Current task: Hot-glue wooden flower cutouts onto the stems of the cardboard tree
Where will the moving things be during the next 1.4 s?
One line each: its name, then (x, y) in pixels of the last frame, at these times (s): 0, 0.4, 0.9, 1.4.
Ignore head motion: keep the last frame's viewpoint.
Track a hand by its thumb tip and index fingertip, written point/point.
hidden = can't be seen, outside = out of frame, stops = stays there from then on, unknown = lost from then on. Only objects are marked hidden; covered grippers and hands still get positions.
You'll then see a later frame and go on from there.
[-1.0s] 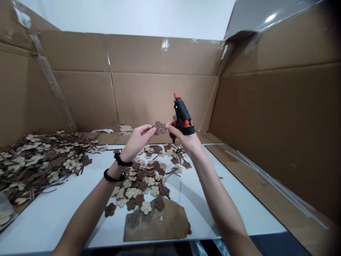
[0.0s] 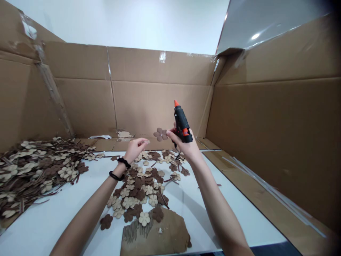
black and orange hot glue gun: (182, 123) (182, 125) (181, 125) (175, 127)
thin stem piece with pale tip: (147, 142) (150, 134) stops
left hand: (147, 143)/(149, 143) (144, 130)/(150, 130) (154, 135)/(151, 135) (155, 138)/(150, 140)

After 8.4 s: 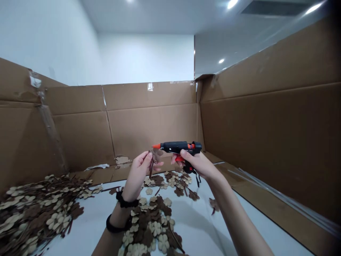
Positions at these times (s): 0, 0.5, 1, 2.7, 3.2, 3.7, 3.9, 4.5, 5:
black and orange hot glue gun: (180, 149) (175, 153) (176, 152) (194, 139) (183, 144) (180, 147) (178, 147) stops
brown flower cutout with stem: (156, 155) (147, 157) (149, 158) (169, 149) (160, 157) (157, 157) (154, 157) (156, 160) (159, 158)
left hand: (155, 153)/(160, 155) (144, 152)/(151, 153) (146, 153)/(152, 155) (156, 171)/(156, 172) (155, 159)/(154, 165) (154, 158)/(152, 163) (151, 157)/(150, 163) (157, 161)/(149, 154) (163, 164)/(158, 158)
right hand: (178, 150)/(174, 160) (175, 149)/(173, 166) (174, 149)/(180, 165) (177, 148)/(181, 147) (168, 154)/(171, 153) (165, 155)/(167, 157) (164, 155)/(165, 157) (159, 159)/(166, 157) (163, 158)/(168, 154)

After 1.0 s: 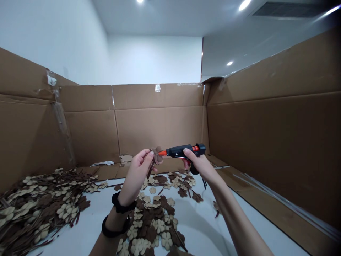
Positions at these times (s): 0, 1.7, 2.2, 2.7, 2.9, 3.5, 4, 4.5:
black and orange hot glue gun: (184, 151) (202, 139) (191, 143) (188, 146) (186, 147) (183, 149) (185, 148) (200, 143)
brown flower cutout with stem: (157, 155) (177, 148) (167, 155) (164, 155) (162, 155) (163, 157) (166, 156) (177, 147)
left hand: (155, 150)/(160, 152) (161, 170)/(161, 170) (163, 157)/(162, 162) (162, 155)/(159, 161) (159, 155)/(158, 160) (165, 159)/(157, 152) (170, 162)/(165, 157) (162, 158)/(163, 169)
right hand: (182, 148)/(186, 164) (184, 147)/(189, 146) (176, 152)/(178, 152) (172, 154)/(174, 155) (172, 153)/(172, 155) (167, 157)/(173, 155) (170, 156)/(175, 152) (181, 147)/(187, 145)

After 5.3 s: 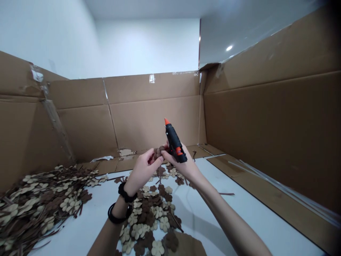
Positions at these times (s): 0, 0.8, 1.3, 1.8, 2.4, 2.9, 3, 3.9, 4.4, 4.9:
black and orange hot glue gun: (175, 142) (199, 128) (208, 125) (216, 124) (204, 128) (223, 122) (226, 121) (171, 150) (200, 132) (238, 118)
brown flower cutout with stem: (159, 152) (57, 126) hidden hidden hidden hidden hidden hidden hidden hidden
left hand: (162, 156)/(160, 161) (80, 146)/(98, 141) (160, 163)/(161, 163) (162, 162)/(156, 153) (167, 161)/(160, 147) (174, 163)/(177, 177) (173, 160)/(180, 179) (157, 150)/(176, 155) (151, 145)/(164, 142) (178, 181)/(179, 175)
right hand: (161, 151)/(166, 147) (181, 137)/(187, 131) (187, 133)/(195, 130) (194, 133)/(201, 129) (186, 137)/(192, 133) (199, 131)/(206, 129) (201, 130)/(208, 128) (159, 167)/(168, 160) (177, 144)/(181, 134) (221, 124)/(228, 116)

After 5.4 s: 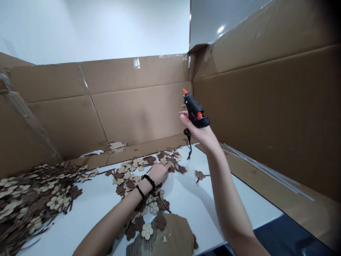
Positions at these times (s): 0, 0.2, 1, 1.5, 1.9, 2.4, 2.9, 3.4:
black and orange hot glue gun: (194, 111) (188, 112) (160, 125) (159, 134) (156, 140) (157, 143) (154, 142) (155, 142)
brown flower cutout: (172, 169) (172, 169) (172, 179) (122, 139) (108, 144) (95, 156) (94, 154) (98, 152)
left hand: (167, 170)/(169, 169) (171, 172)/(171, 171) (177, 180)/(174, 177) (126, 138)/(130, 138) (115, 141)/(124, 141) (113, 147)/(124, 148) stops
right hand: (180, 116)/(183, 111) (174, 119)/(184, 114) (150, 132)/(154, 135) (153, 134)/(152, 147) (152, 137)/(153, 155) (151, 142)/(160, 149) (149, 139)/(155, 156) (149, 139)/(157, 156)

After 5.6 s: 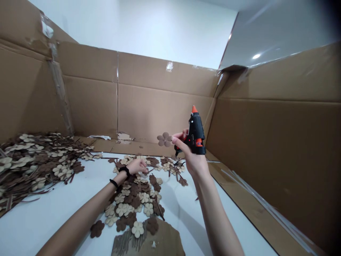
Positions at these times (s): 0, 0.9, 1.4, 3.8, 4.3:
black and orange hot glue gun: (196, 132) (185, 134) (185, 135) (263, 128) (243, 127)
brown flower cutout: (165, 139) (158, 143) (155, 141) hidden hidden
thin brown stem: (149, 171) (151, 141) (150, 139) hidden hidden
left hand: (150, 167)/(146, 168) (157, 143)/(147, 147) (156, 141)/(148, 146) (155, 161)/(154, 164) (156, 161)/(152, 160)
right hand: (173, 138)/(182, 136) (165, 141)/(171, 138) (164, 141)/(171, 137) (221, 129)/(231, 115) (209, 133)/(213, 117)

